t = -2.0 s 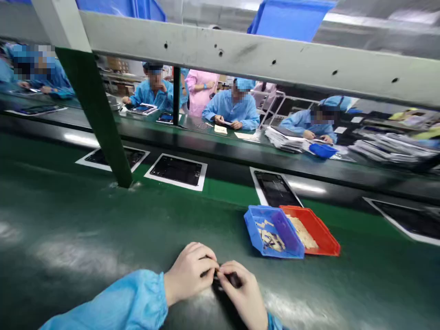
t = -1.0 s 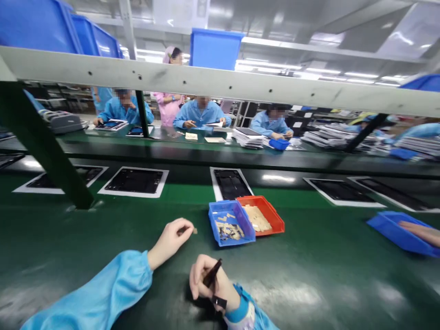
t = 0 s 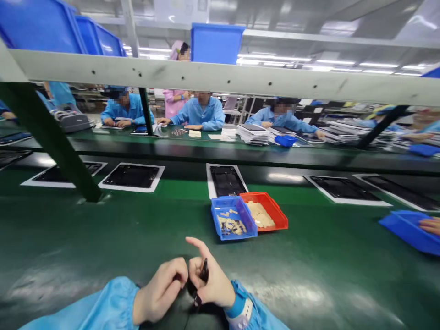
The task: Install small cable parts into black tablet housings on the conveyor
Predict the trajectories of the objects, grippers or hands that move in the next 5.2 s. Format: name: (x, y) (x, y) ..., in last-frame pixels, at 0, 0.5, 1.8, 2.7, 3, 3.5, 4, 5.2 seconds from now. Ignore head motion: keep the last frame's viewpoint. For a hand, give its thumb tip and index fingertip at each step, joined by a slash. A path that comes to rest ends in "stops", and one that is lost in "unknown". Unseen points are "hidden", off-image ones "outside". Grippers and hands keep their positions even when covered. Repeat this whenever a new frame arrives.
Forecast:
black tweezers: (203, 273) (191, 269) (194, 256) (226, 247) (224, 245) (220, 243) (224, 243) (233, 244)
black tablet housing on white sheet: (227, 181) (227, 181) (227, 181) (227, 181) (227, 181) (227, 181) (227, 181) (164, 190)
small flex cable: hidden hidden (170, 259) (190, 206) (198, 233) (195, 237) (201, 235) (213, 240)
left hand: (179, 279)/(182, 286) (168, 266)/(162, 280) (165, 257)/(165, 265) (186, 202)/(185, 208) (192, 227)/(191, 236) (193, 229)/(190, 238) (185, 214)/(184, 218) (154, 185)/(153, 188)
right hand: (188, 305)/(187, 240) (174, 288)/(175, 249) (186, 255)/(184, 253) (216, 241)/(213, 238) (216, 239)/(215, 234) (211, 238)/(208, 236) (214, 238)/(212, 235) (224, 236)/(218, 235)

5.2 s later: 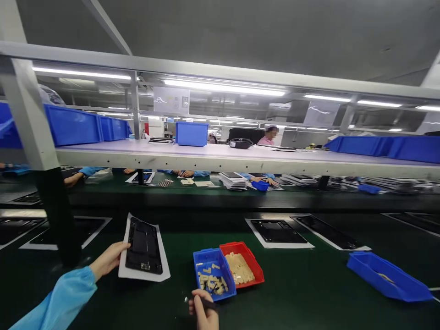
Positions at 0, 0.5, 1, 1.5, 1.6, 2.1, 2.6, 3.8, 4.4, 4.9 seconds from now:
black tweezers: (205, 303) (206, 301) outside (134, 308) (130, 310) (128, 311) (128, 315) (125, 319) (130, 316) (132, 316)
black tablet housing on white sheet: (144, 246) (132, 300) outside outside outside stops
small flex cable: (186, 300) (182, 296) outside (111, 319) (106, 322) (102, 328) outside outside stops
right hand: (196, 293)/(193, 293) (191, 292)/(192, 287) outside (122, 306)/(121, 310) (119, 308)/(118, 314) (116, 313)/(116, 318) (111, 321)/(112, 327) (110, 323)/(110, 329) (118, 317)/(118, 325) (118, 320)/(118, 329)

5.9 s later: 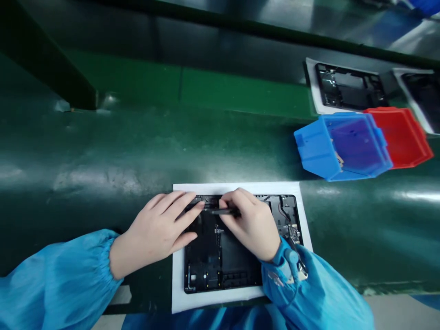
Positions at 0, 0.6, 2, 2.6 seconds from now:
black tweezers: (223, 211) (214, 247) (250, 210) (237, 215)
left hand: (192, 225)/(202, 204) (190, 224)/(204, 203) (190, 221)/(201, 203) (186, 214)/(183, 209)
right hand: (223, 202)/(221, 206) (204, 225)/(208, 218) (224, 200)/(219, 197) (213, 206)/(208, 198)

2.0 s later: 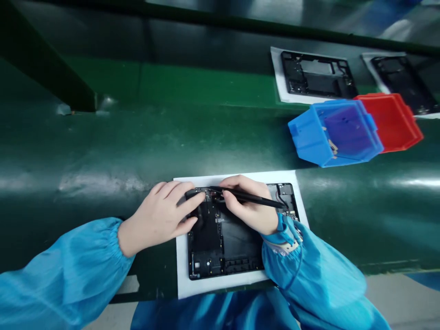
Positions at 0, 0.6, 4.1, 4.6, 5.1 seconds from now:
black tweezers: (249, 197) (237, 203) hidden (336, 112) (389, 106)
left hand: (192, 213)/(202, 195) (188, 207)/(185, 202) (284, 188)/(290, 176) (282, 196)/(289, 183) (280, 202)/(288, 194)
right hand: (224, 190)/(219, 188) (213, 196)/(208, 189) unknown

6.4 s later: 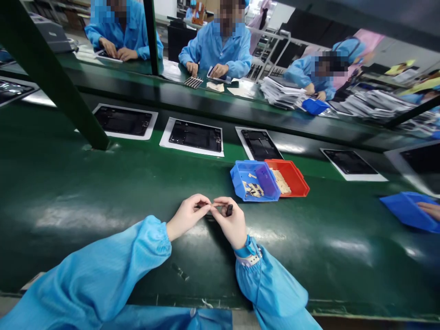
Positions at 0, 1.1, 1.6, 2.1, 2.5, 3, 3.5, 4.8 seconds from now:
black tweezers: (228, 210) (305, 199) (302, 206) (228, 222) (229, 220) (317, 201) (250, 215) (241, 226)
small flex cable: (210, 205) (214, 206) (213, 207) (213, 207) (213, 207) (215, 212) (220, 221) (220, 219)
left hand: (210, 206)/(210, 206) (208, 204)/(205, 202) (210, 206)/(207, 206) (212, 209)/(210, 208) (211, 209)/(213, 210) (211, 211)/(212, 212) (213, 217)/(214, 216) (197, 200)/(198, 204)
right hand: (211, 206)/(214, 201) (290, 190)/(287, 189) (287, 194)/(285, 189) (215, 212)/(213, 205) (216, 211)/(212, 209) (300, 190)/(299, 191) (244, 206)/(239, 204) (223, 225)/(225, 224)

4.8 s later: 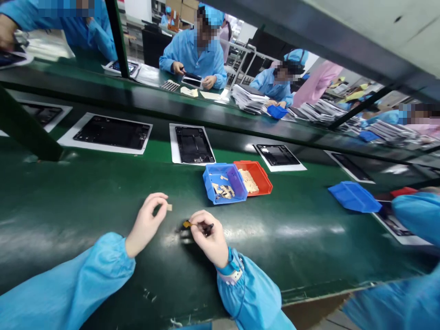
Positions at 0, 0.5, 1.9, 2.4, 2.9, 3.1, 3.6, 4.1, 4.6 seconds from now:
black tweezers: (206, 228) (220, 237) (209, 223) (204, 220) (210, 219) (208, 216) (211, 218) (206, 222) (245, 276)
black tablet housing on white sheet: (193, 145) (193, 145) (193, 145) (193, 145) (193, 145) (193, 145) (160, 138) (160, 134) (145, 238)
small flex cable: (186, 224) hidden (177, 213) (176, 222) (182, 217) (182, 215) (185, 217) (183, 226) (199, 272)
left hand: (165, 206)/(166, 210) (252, 164)/(252, 167) (170, 214)/(167, 224) (172, 222)/(171, 231) (152, 177)/(154, 188) (142, 142)/(140, 146) (143, 139)/(138, 138) (138, 129)/(137, 130) (141, 243)/(141, 226)
right hand: (188, 230)/(191, 228) (237, 275)/(204, 253) (196, 221)/(196, 213) (194, 219)/(193, 216) (199, 216)/(197, 214) (199, 216)/(197, 212) (201, 214)/(198, 212) (197, 221)/(194, 219) (225, 270)/(216, 269)

